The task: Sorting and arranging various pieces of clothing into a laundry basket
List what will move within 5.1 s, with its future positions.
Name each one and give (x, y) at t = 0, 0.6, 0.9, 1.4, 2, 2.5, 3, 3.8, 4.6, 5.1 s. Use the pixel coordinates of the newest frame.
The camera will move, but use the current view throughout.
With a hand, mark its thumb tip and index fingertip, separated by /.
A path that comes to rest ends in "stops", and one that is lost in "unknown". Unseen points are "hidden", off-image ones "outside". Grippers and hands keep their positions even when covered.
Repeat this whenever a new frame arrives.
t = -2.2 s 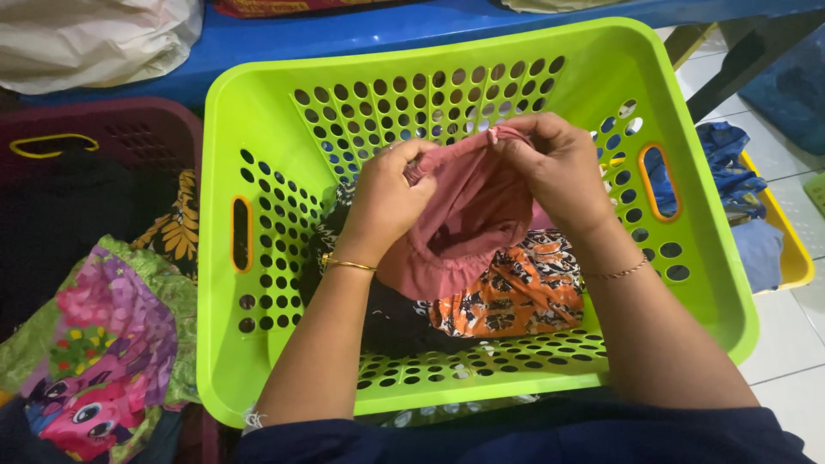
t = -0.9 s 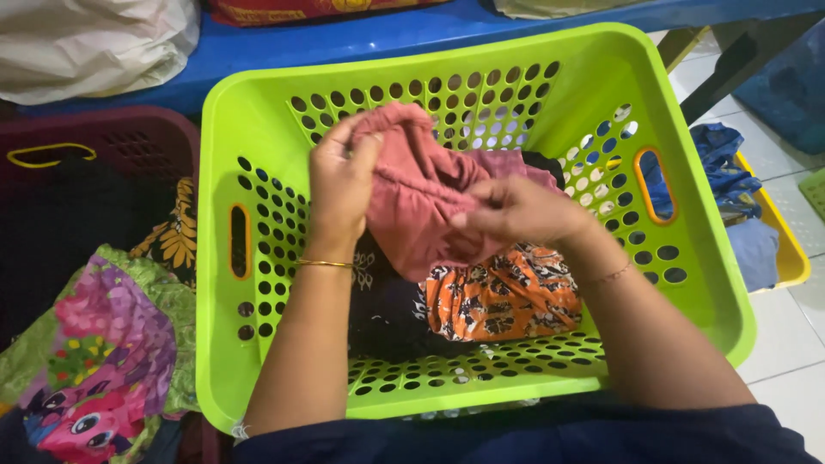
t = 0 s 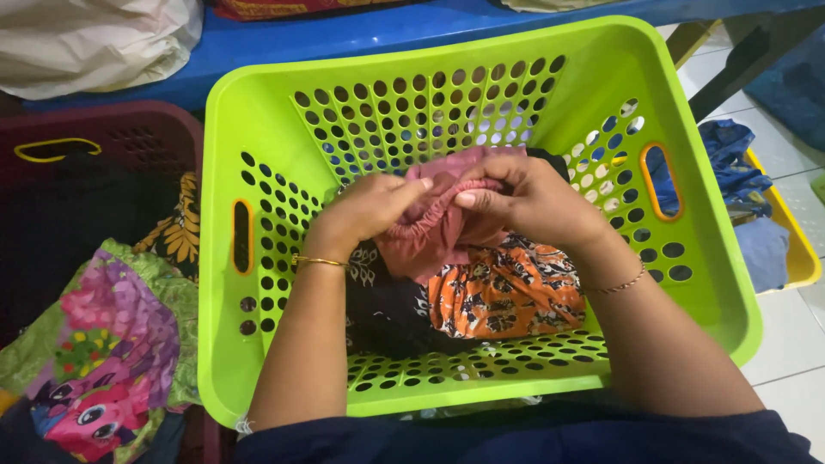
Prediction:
dusty pink shorts: (436, 229) (419, 252) (420, 249) (437, 220) (439, 220) (459, 181) (440, 167) (476, 204) (509, 108) (422, 250)
left hand: (417, 195)/(405, 228) (435, 236)/(422, 231) (423, 232)/(418, 235) (441, 178)/(465, 154) (455, 203)/(469, 182) (415, 176)/(425, 113) (386, 96)/(365, 65) (390, 107)/(388, 104) (439, 151)/(464, 143) (369, 190)/(398, 167)
right hand: (457, 201)/(453, 195) (435, 260)/(434, 247) (436, 254)/(428, 245) (469, 188)/(457, 173) (471, 207)/(466, 140) (509, 132)/(518, 156) (526, 146)/(540, 125) (523, 97)/(549, 124) (549, 41)/(548, 18) (445, 367)/(392, 322)

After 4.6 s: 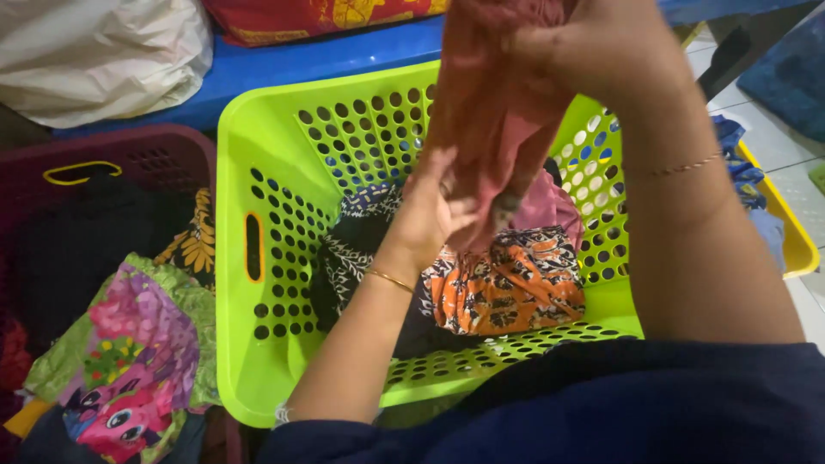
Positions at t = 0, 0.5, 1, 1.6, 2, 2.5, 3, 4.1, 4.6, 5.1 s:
dusty pink shorts: (496, 110) (423, 244) (481, 192) (441, 189) (442, 168) (476, 218) (466, 165) (463, 213) (455, 214) (476, 207)
left hand: (433, 151)/(458, 144) (371, 192)/(397, 169) (410, 195)/(442, 183) (409, 186)/(450, 181) (397, 150)/(426, 141) (448, 271)/(434, 217) (428, 181)/(446, 143) (441, 256)/(441, 237) (437, 259)/(430, 249) (186, 352)/(137, 308)
right hand: (528, 47)/(527, 26) (447, 350)/(397, 310) (500, 171)/(488, 120) (478, 221)/(454, 159) (485, 183)/(460, 158) (507, 276)/(478, 251) (499, 151)/(471, 129) (443, 233)/(455, 198) (444, 233)/(448, 202) (280, 240)/(261, 205)

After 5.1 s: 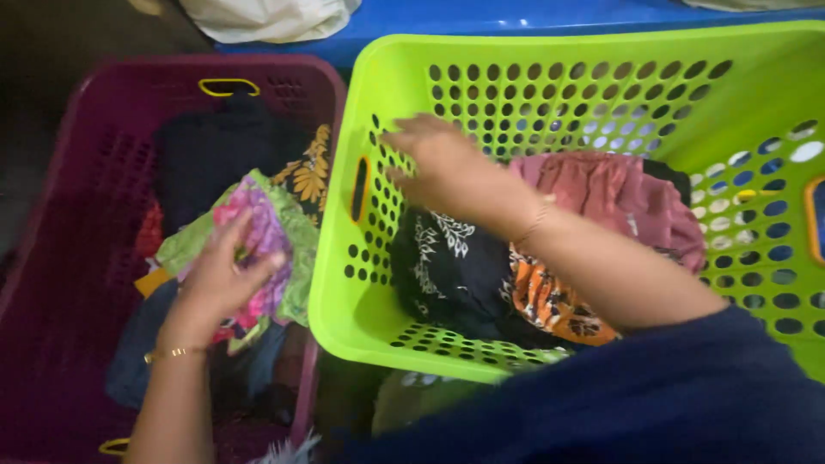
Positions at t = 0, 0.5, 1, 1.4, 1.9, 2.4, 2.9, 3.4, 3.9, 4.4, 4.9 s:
green and pink pony-print shirt: (251, 251) (231, 254) (256, 245) (411, 158) (605, 140) (548, 209) (544, 230) (531, 150) (548, 193) (562, 198) (550, 163)
left hand: (286, 261)/(254, 212) (294, 282)/(281, 252) (241, 255)/(231, 216) (420, 250)/(383, 136) (506, 117)/(547, 126) (548, 168)/(549, 168) (552, 161)/(545, 137) (522, 151)/(456, 66) (548, 207)/(565, 138) (508, 121)/(570, 142) (576, 240)/(610, 210)
right hand: (389, 183)/(380, 145) (279, 245)/(277, 233) (256, 229)/(240, 185) (409, 192)/(402, 135) (563, 196)/(544, 165) (557, 161)/(581, 106) (559, 188)/(558, 178) (582, 175)/(586, 159) (563, 174)/(562, 149) (585, 198)/(559, 171) (587, 139)/(564, 144)

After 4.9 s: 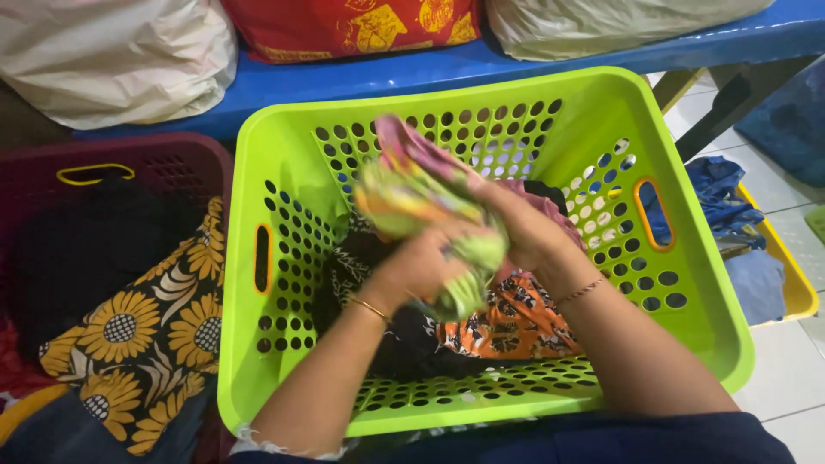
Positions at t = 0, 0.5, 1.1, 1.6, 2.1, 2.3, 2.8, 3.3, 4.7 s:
green and pink pony-print shirt: (432, 213) (463, 212) (452, 254) (460, 237) (462, 239) (456, 264) (457, 257) (468, 235) (460, 270)
left hand: (471, 277)/(492, 244) (415, 174)/(428, 178) (456, 221)/(438, 176) (424, 200)/(412, 196) (426, 203)/(418, 208) (448, 212)/(435, 215) (447, 216)/(448, 211) (414, 229)/(414, 210) (470, 261)/(456, 231)
right hand: (460, 186)/(447, 189) (483, 211)/(465, 158) (466, 186)/(454, 200) (506, 160)/(497, 168) (502, 172)/(498, 164) (459, 207)/(454, 171) (464, 201)/(464, 188) (515, 154)/(521, 154) (489, 169)/(484, 173)

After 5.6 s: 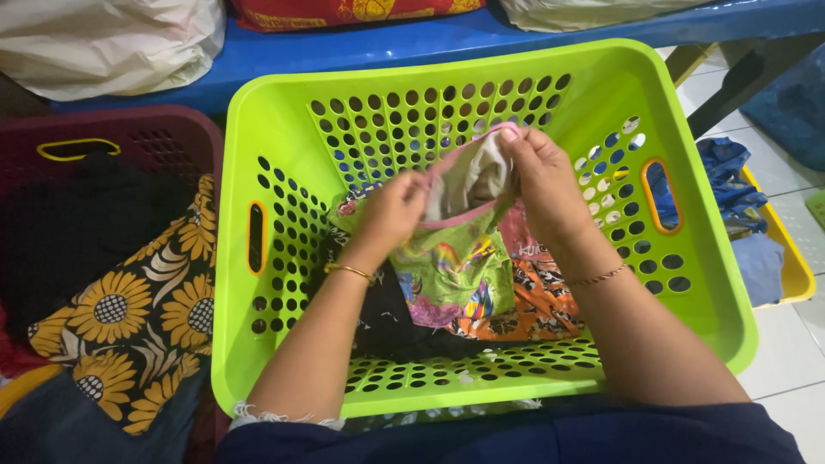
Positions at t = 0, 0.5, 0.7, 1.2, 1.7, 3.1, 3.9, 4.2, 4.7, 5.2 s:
green and pink pony-print shirt: (454, 238) (441, 246) (445, 244) (449, 254) (453, 254) (466, 234) (448, 209) (449, 207) (451, 228) (446, 226)
left hand: (424, 199)/(428, 195) (408, 160)/(413, 167) (407, 166)/(410, 176) (432, 184)/(427, 187) (455, 194)/(446, 192) (439, 218)/(440, 197) (347, 136)/(380, 143) (338, 143)/(365, 148) (427, 164)/(405, 140) (428, 157)/(446, 166)
right hand: (497, 139)/(490, 153) (475, 154)/(468, 165) (483, 152)/(474, 160) (469, 159)/(469, 172) (456, 173)/(455, 176) (515, 129)/(516, 130) (524, 126)/(526, 135) (521, 130)/(519, 142) (487, 149)/(480, 160) (454, 189)/(463, 191)

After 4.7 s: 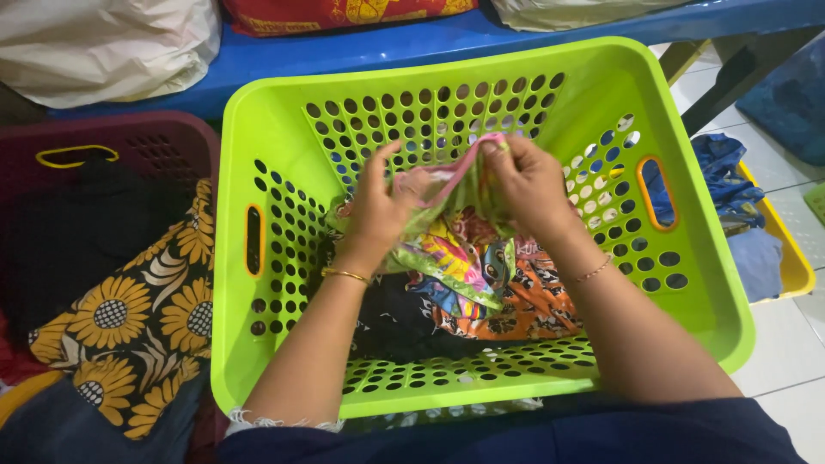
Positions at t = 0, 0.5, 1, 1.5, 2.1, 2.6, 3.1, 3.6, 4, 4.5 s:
green and pink pony-print shirt: (449, 229) (443, 227) (441, 218) (451, 226) (444, 221) (450, 218) (465, 231) (446, 236) (447, 235) (453, 221)
left hand: (423, 166)/(401, 142) (424, 159)/(442, 167) (395, 163)/(397, 165) (435, 194)/(426, 192) (379, 144)/(404, 168) (392, 150)/(414, 179) (466, 226)/(452, 186) (448, 198)/(441, 188) (449, 201)/(433, 190) (433, 197)/(420, 179)
right hand: (482, 150)/(476, 161) (450, 190)/(460, 192) (483, 169)/(479, 171) (477, 164)/(477, 175) (492, 168)/(492, 170) (529, 126)/(522, 128) (501, 134)/(493, 148) (451, 156)/(442, 181) (456, 187)/(453, 203) (521, 119)/(521, 123)

